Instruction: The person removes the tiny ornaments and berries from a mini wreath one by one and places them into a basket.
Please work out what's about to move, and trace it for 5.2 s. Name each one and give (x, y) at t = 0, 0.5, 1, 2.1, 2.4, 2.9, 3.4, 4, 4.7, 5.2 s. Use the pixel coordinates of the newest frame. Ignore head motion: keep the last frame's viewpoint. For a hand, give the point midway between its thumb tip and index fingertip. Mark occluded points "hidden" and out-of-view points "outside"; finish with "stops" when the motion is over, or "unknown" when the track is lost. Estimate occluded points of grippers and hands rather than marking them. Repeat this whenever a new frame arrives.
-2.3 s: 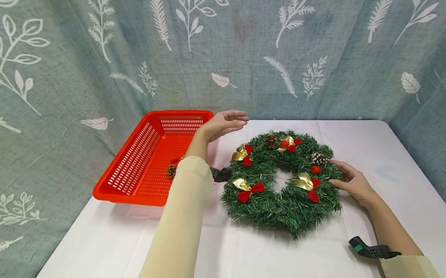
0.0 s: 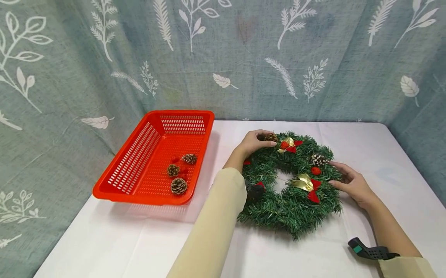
brown pine cone: (270, 138) (264, 133) (260, 130) (244, 131) (236, 131) (222, 130) (208, 127) (190, 130) (169, 144) (162, 157)
left hand: (266, 138) (259, 132) (256, 129) (239, 133) (231, 132) (216, 130) (203, 127) (186, 130) (164, 142) (158, 156)

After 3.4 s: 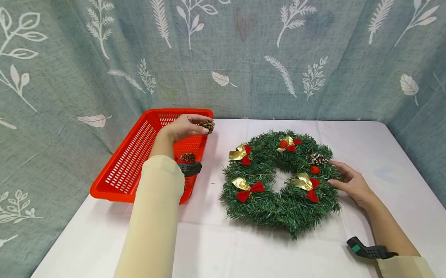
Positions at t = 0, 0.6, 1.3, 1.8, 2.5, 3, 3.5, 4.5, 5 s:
brown pine cone: (207, 126) (188, 129) (167, 143) (160, 156) (165, 162) stops
left hand: (201, 126) (185, 129) (162, 141) (156, 155) (155, 147) (160, 136) (174, 125) (201, 119) (217, 120)

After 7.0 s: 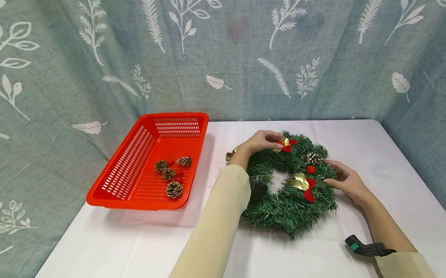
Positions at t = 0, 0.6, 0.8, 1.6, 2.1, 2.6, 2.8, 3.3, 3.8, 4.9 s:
small red berry: (280, 144) (278, 143) (276, 142) (258, 141) (247, 141) (231, 135) (225, 134) (210, 132) (192, 133) (160, 147)
left hand: (273, 142) (270, 141) (268, 138) (251, 137) (240, 138) (225, 134) (219, 133) (203, 131) (185, 131) (153, 147)

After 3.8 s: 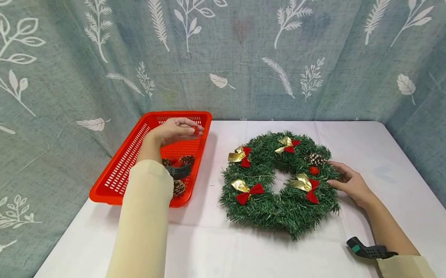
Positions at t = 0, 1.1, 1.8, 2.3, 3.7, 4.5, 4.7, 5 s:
small red berry: (196, 131) (163, 145) (155, 153) (156, 156) (161, 158) stops
left hand: (189, 130) (156, 145) (149, 152) (150, 156) (151, 140) (163, 128) (167, 125) (176, 122)

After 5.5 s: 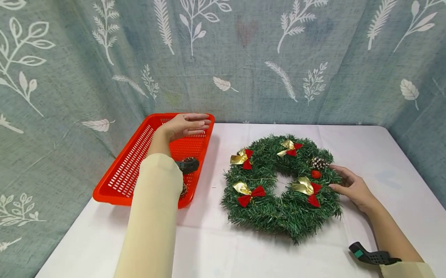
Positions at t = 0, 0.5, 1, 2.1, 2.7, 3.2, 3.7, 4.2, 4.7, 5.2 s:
left hand: (198, 120) (215, 121) (231, 124) (277, 131) (304, 142) (312, 152) (310, 159) (309, 161) (308, 159) (303, 153)

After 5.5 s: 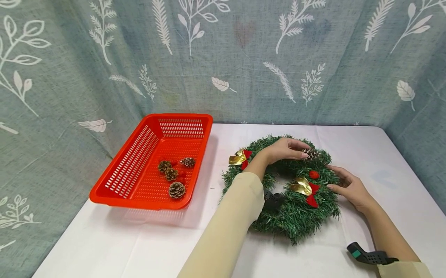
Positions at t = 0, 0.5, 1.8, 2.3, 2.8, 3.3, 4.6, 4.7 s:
white-tipped pine cone: (311, 154) (301, 151) (271, 139) (258, 128) (244, 128) (231, 125) (188, 130) (186, 131)
left hand: (298, 152) (289, 150) (261, 136) (248, 126) (235, 124) (222, 123) (179, 126) (178, 128)

